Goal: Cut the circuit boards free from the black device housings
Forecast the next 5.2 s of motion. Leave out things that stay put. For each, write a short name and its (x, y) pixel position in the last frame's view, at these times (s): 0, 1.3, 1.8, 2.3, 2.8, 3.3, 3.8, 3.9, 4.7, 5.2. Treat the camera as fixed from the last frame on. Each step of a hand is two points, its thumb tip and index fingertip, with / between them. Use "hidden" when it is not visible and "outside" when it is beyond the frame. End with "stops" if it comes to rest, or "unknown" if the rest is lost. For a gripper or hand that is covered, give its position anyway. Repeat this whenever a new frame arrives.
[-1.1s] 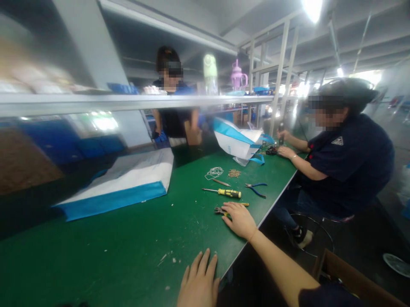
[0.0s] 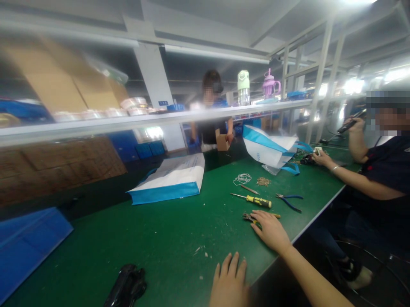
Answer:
black device housing: hidden hidden hidden (291, 178) (291, 178) (251, 208) (263, 175) (257, 177) (219, 257) (216, 255)
circuit board in white frame: (318, 153) (318, 153) (318, 153) (318, 153) (318, 153) (261, 194) (255, 187) (250, 189) (233, 236) (233, 232)
right hand: (254, 224)/(250, 215) (254, 224)/(249, 215) (254, 224)/(249, 214) (254, 223)/(250, 214) (260, 223)/(257, 220) (249, 216)/(254, 201) (259, 180)/(262, 179) (254, 185)/(257, 182) (242, 244)/(239, 223) (238, 242)/(234, 215)

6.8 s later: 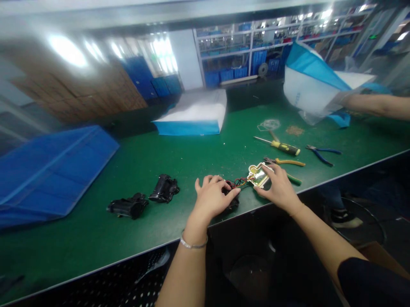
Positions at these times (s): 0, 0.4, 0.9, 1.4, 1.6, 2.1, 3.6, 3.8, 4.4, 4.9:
circuit board in white frame: (259, 176) (250, 180) (256, 177) (252, 178) stops
yellow and green cutting pliers: (284, 167) (284, 167) (284, 167) (284, 167) (284, 167) (284, 167) (251, 220) stops
left hand: (239, 195)/(231, 192) (240, 196)/(236, 186) (240, 196)/(238, 187) (247, 205)/(238, 184) (247, 205)/(238, 183) (247, 205)/(237, 185) (246, 204)/(239, 191) (246, 205)/(239, 190) (247, 205)/(241, 191) (247, 205)/(243, 193)
right hand: (257, 186)/(261, 167) (246, 187)/(244, 185) (245, 185)/(238, 176) (262, 175)/(258, 166) (301, 156)/(316, 142) (310, 157)/(319, 151) (259, 219)/(251, 219) (256, 218)/(249, 220) stops

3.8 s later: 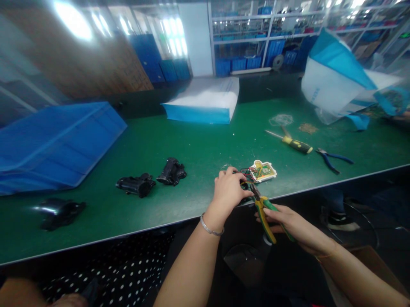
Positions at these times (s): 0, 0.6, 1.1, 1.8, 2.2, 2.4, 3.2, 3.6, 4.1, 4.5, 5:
left hand: (253, 196)/(246, 181) (253, 195)/(248, 182) (254, 196)/(250, 184) (254, 196)/(249, 184) (254, 196)/(249, 184) (253, 196)/(249, 184) (254, 196)/(250, 185) (253, 196)/(250, 186) (253, 199)/(251, 188) stops
right hand: (264, 209)/(255, 210) (262, 208)/(253, 209) (262, 206)/(254, 210) (262, 208)/(257, 215) (261, 208)/(258, 217) (261, 208)/(256, 215) (261, 207)/(255, 215) (258, 207)/(256, 213) (255, 209)/(255, 215) (255, 211)/(258, 219) (258, 214)/(256, 217)

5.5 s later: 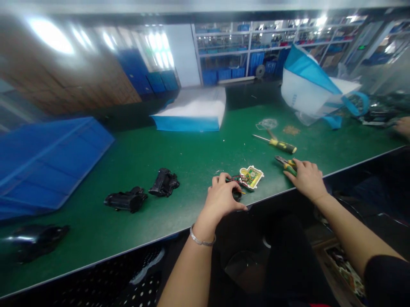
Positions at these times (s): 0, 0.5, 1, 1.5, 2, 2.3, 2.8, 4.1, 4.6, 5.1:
black device housing: (236, 192) (223, 186) (212, 186) (211, 187) (222, 180) (225, 175) (225, 175) (233, 176) (216, 168) (213, 168)
circuit board in white frame: (251, 177) (251, 177) (259, 175) (253, 178) (248, 175) stops
left hand: (247, 211)/(240, 192) (226, 199)/(225, 182) (219, 199)/(213, 168) (221, 200)/(211, 170) (219, 191)/(221, 166) (226, 184)/(226, 162) (226, 184)/(225, 163) (236, 188)/(235, 164) (220, 177)/(213, 156) (217, 176)/(212, 154)
right hand: (286, 170)/(294, 159) (249, 183)/(246, 167) (256, 179)/(255, 166) (247, 187)/(246, 169) (224, 179)/(225, 172) (229, 176)/(228, 172) (229, 178)/(227, 177) (242, 167)/(239, 169) (250, 185)/(248, 184) (256, 162)/(258, 157)

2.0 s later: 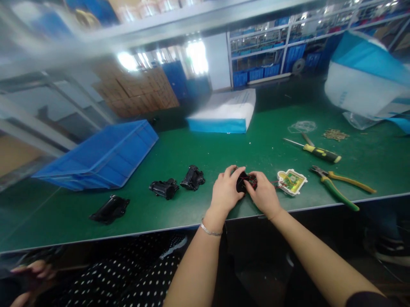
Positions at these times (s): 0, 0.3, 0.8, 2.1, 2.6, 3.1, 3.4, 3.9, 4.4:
black device housing: (245, 182) (249, 178) (248, 178) (258, 180) (240, 170) (237, 169) (232, 172) stops
left hand: (241, 193)/(245, 169) (249, 187)/(250, 166) (249, 187)/(249, 166) (259, 193)/(260, 168) (244, 179)/(238, 158) (240, 178)/(237, 156) (234, 182)/(232, 160) (236, 184)/(234, 162) (236, 182)/(235, 166)
right hand: (247, 182)/(248, 175) (252, 180)/(252, 175) (253, 182)/(251, 180) (268, 172)/(264, 174) (276, 192)/(273, 191) (285, 168)/(287, 163) (257, 174)/(271, 152) (248, 182)/(249, 165) (239, 187)/(242, 190)

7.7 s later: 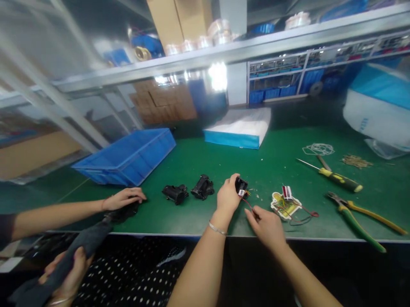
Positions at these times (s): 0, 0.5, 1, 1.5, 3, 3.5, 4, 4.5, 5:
black device housing: (241, 186) (241, 186) (241, 187) (241, 184) hidden hidden (236, 184) (243, 186) (230, 183)
circuit board in white frame: (286, 205) (286, 205) (286, 205) (286, 205) outside outside hidden hidden hidden
red wire with white connector: (247, 202) (246, 200) (247, 200) (263, 177) hidden hidden hidden hidden hidden
right hand: (248, 211)/(254, 221) (248, 209)/(255, 218) (248, 210)/(255, 219) (274, 179)/(276, 196) unknown

